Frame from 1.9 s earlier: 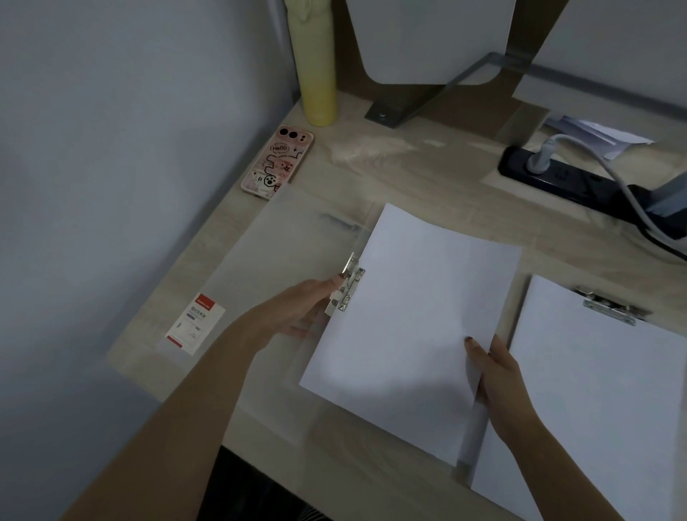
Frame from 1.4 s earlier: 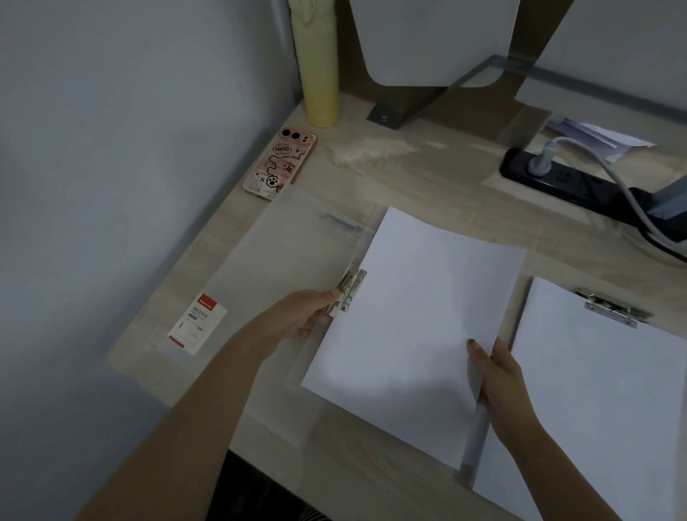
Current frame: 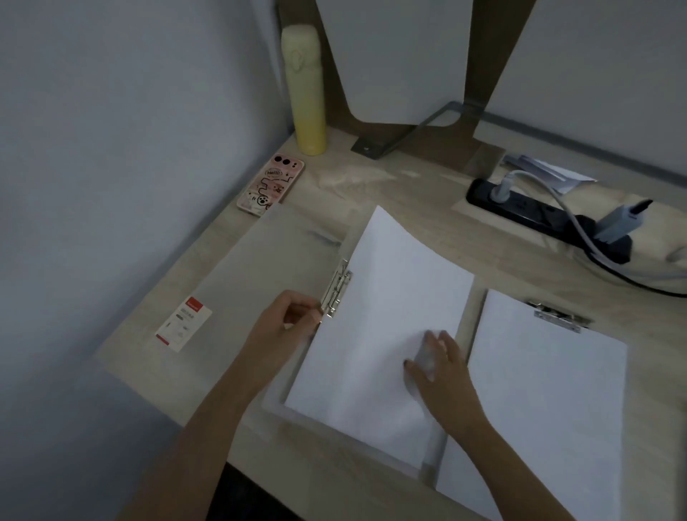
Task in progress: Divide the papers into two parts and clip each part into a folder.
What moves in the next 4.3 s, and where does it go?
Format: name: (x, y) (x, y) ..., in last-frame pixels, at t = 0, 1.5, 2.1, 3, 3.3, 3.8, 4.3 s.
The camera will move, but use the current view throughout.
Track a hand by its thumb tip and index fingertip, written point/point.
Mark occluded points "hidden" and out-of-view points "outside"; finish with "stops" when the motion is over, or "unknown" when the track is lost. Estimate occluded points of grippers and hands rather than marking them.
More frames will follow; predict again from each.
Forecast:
translucent clip folder: (456, 354) (457, 380) (445, 359) (445, 359) (445, 359) (427, 359) (406, 355)
translucent clip folder: (247, 306) (247, 306) (270, 326) (400, 301) (517, 390) (598, 472) (549, 440)
white paper stack: (381, 338) (456, 373) (448, 355) (448, 355) (448, 355) (432, 358) (413, 355)
left hand: (322, 311)/(323, 308) (381, 364)/(374, 331) (272, 281)/(220, 254) (338, 204)/(335, 216) (489, 310)/(480, 322) (491, 409)/(458, 375) (469, 413)/(434, 345)
right hand: (405, 358)/(426, 329) (494, 448)/(523, 407) (377, 360)/(416, 315) (501, 338)/(462, 336) (632, 453)/(612, 425) outside (673, 488)/(666, 467)

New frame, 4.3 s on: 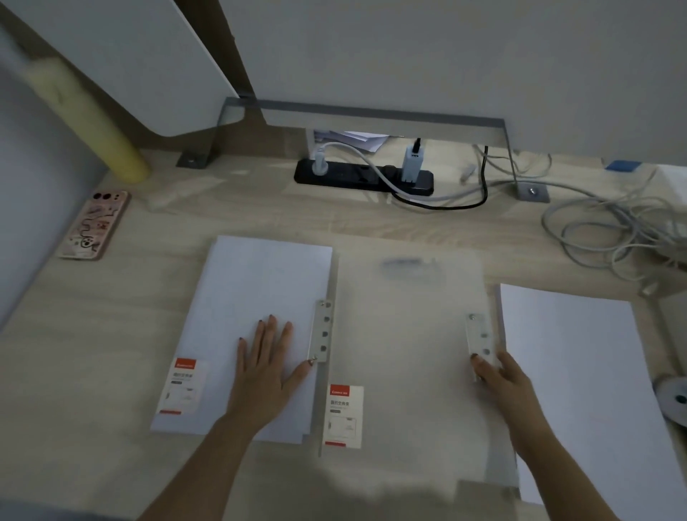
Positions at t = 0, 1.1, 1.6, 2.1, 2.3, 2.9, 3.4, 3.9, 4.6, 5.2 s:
translucent clip folder: (413, 360) (301, 329) (324, 346) (327, 347) (327, 349) (322, 347) (323, 349) (345, 355) stops
left hand: (308, 365)/(282, 319) (279, 289)/(286, 281) (191, 332)/(202, 333) (196, 352)/(214, 345) (194, 354)/(210, 346) (194, 324)/(191, 330) (211, 288)/(217, 284) (364, 311)/(361, 274) (381, 317)/(358, 301) (380, 322)/(369, 273)
right hand: (474, 356)/(476, 342) (278, 306)/(291, 275) (309, 342)/(350, 296) (315, 344)/(361, 298) (313, 344)/(360, 298) (311, 345)/(358, 298) (315, 340)/(356, 300) (395, 304)/(411, 277) (409, 285)/(412, 258) (534, 316)/(528, 305)

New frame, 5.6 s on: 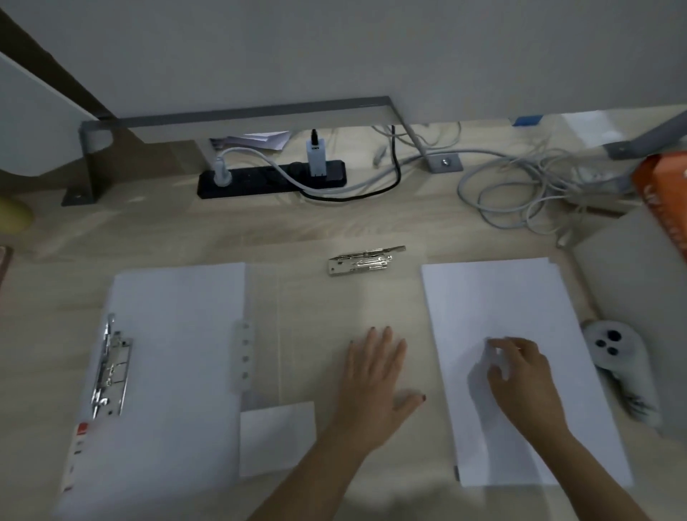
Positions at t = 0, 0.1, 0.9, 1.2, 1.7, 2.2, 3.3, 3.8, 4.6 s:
left hand: (417, 394)/(396, 355) (413, 397)/(388, 356) (476, 367)/(452, 333) (463, 358)/(451, 353) (485, 376)/(449, 323) (481, 374)/(444, 324) (479, 371)/(444, 322) (479, 371)/(443, 322) (472, 374)/(443, 325)
right hand: (497, 371)/(489, 345) (495, 376)/(490, 346) (490, 375)/(490, 338) (485, 378)/(486, 345) (550, 313)/(560, 290) (542, 299)/(546, 277) (550, 279)/(546, 288) (550, 279)/(546, 288) (539, 294)/(545, 280)

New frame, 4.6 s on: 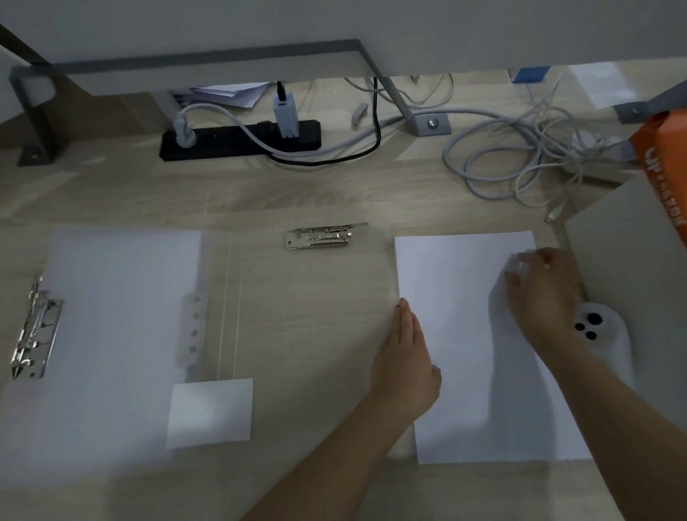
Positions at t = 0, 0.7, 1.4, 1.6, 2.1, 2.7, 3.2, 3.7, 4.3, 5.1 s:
white paper stack: (485, 344) (486, 348) (493, 353) (493, 354) (488, 352) (486, 352) (473, 337) (310, 362) (314, 356) (313, 354)
left hand: (436, 355)/(410, 303) (412, 320)/(413, 317) (448, 332)/(449, 309) (448, 333)/(444, 308) (433, 331)/(443, 318) (445, 339)/(438, 322) (401, 332)/(411, 311) (253, 357)/(235, 344) (239, 338)/(246, 348) (234, 334)/(241, 339)
right hand: (517, 272)/(527, 257) (457, 337)/(454, 312) (443, 316)/(435, 312) (447, 318)/(441, 326) (450, 325)/(448, 312) (452, 324)/(440, 317) (525, 303)/(553, 282) (380, 327)/(371, 339) (388, 323)/(378, 321) (389, 323)/(383, 321)

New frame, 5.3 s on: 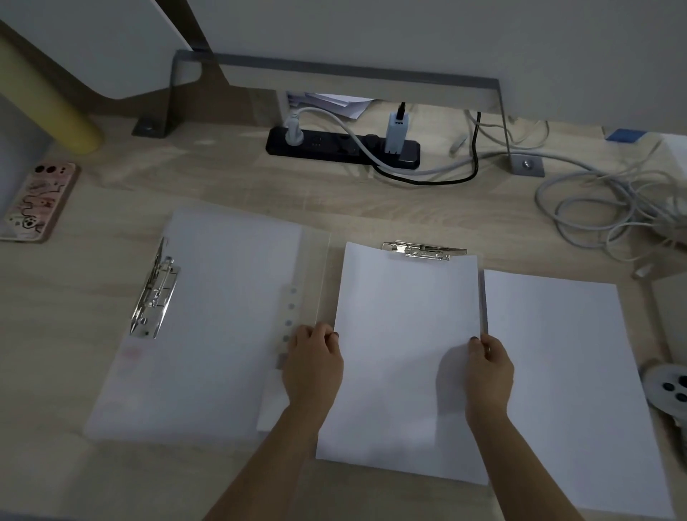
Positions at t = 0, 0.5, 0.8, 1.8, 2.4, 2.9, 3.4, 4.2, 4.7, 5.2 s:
white paper stack: (571, 385) (571, 385) (571, 385) (571, 385) (571, 385) (571, 385) (571, 385) (542, 391) (605, 388) (521, 330)
left hand: (328, 328)/(328, 333) (332, 325)/(327, 329) (334, 326)/(325, 327) (382, 344)/(359, 304) (383, 345)/(360, 308) (383, 347)/(360, 308) (375, 342)/(354, 307) (502, 393)/(476, 350) (524, 374)/(495, 326) (449, 281)/(464, 271)
right hand: (480, 340)/(472, 335) (480, 337)/(480, 332) (470, 338)/(482, 327) (452, 251)/(452, 233) (401, 270)/(396, 226) (394, 269)/(394, 229) (515, 326)/(512, 291) (605, 318)/(609, 334) (667, 303)/(648, 296) (647, 242)/(631, 235)

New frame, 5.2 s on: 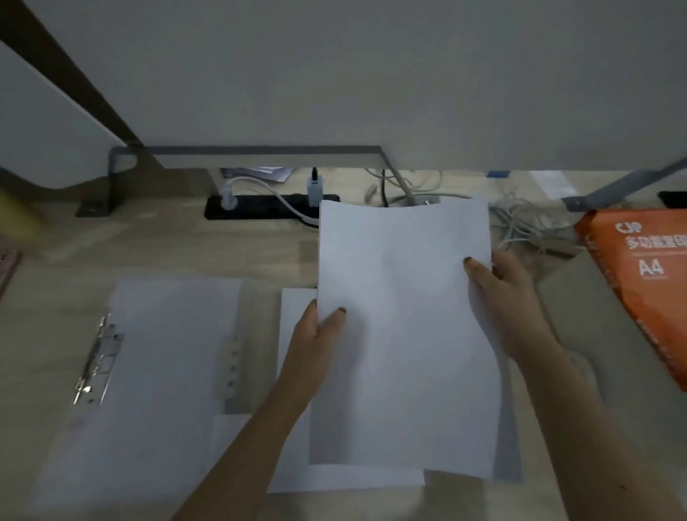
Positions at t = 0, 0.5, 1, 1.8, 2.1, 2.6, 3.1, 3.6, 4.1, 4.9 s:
translucent clip folder: (252, 381) (252, 381) (280, 412) (286, 415) (285, 414) (288, 417) (295, 413) (298, 414) (291, 412) (299, 410)
white paper stack: (408, 338) (182, 397) (178, 388) (181, 377) (178, 381) (182, 383) (186, 384) (184, 385) (169, 387) (182, 389)
left hand: (342, 307)/(351, 297) (131, 355)/(135, 349) (90, 334)/(108, 325) (74, 340)/(103, 346) (66, 349)/(99, 352) (58, 371)/(90, 394) (76, 388)/(93, 413) (80, 390)/(102, 416) (67, 381)/(92, 418) (86, 400)/(103, 411)
right hand: (471, 256)/(460, 252) (255, 362)/(249, 346) (230, 352)/(233, 342) (225, 350)/(235, 335) (225, 352)/(232, 338) (228, 355)/(237, 341) (232, 354)/(241, 341) (232, 353)/(236, 341) (204, 350)/(232, 341) (229, 353)/(235, 341)

